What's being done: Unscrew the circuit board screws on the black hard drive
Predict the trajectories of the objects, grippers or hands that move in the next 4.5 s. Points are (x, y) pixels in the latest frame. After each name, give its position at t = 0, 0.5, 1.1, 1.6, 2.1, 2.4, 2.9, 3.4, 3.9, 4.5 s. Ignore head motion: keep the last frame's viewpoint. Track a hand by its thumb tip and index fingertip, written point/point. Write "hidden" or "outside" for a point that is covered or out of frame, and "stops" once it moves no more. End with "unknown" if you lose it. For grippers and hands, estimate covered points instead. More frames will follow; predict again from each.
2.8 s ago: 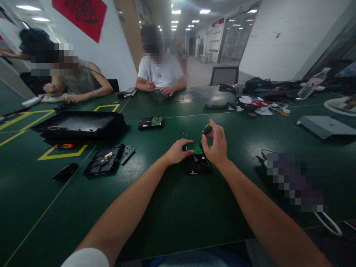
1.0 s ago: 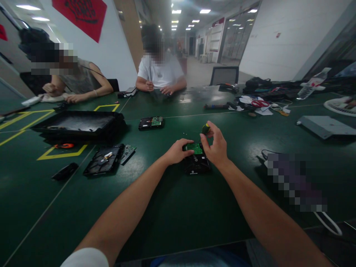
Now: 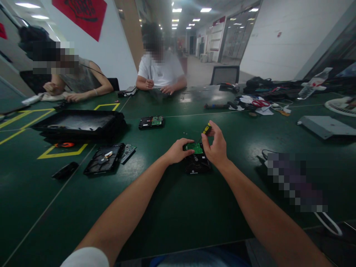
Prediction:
right hand: (204, 136)/(210, 121) (205, 136)/(210, 121) (207, 134)/(208, 123) (207, 136)/(212, 121) (208, 136)/(212, 122) (208, 136)/(213, 124) (209, 137)/(213, 124) (208, 137)/(213, 125) (208, 137)/(212, 125) (207, 125)/(204, 124)

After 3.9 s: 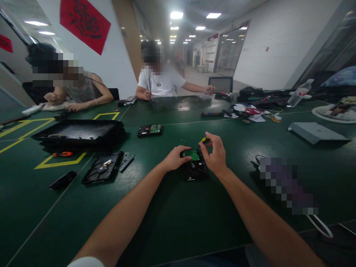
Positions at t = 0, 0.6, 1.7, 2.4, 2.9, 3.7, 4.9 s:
yellow and black screwdriver: (203, 141) (198, 139) stops
right hand: (202, 144)/(206, 132) (201, 133)/(198, 132) (196, 133)/(199, 133) (200, 136)/(195, 136) stops

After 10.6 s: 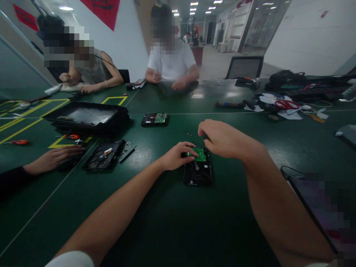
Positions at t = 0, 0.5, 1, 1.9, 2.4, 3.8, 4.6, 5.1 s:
right hand: (207, 138)/(202, 137) (207, 137)/(203, 135) (209, 137)/(203, 134) (207, 136)/(204, 133) (207, 137)/(202, 134) (204, 133)/(199, 131) (204, 126)/(202, 123) (207, 124)/(205, 125)

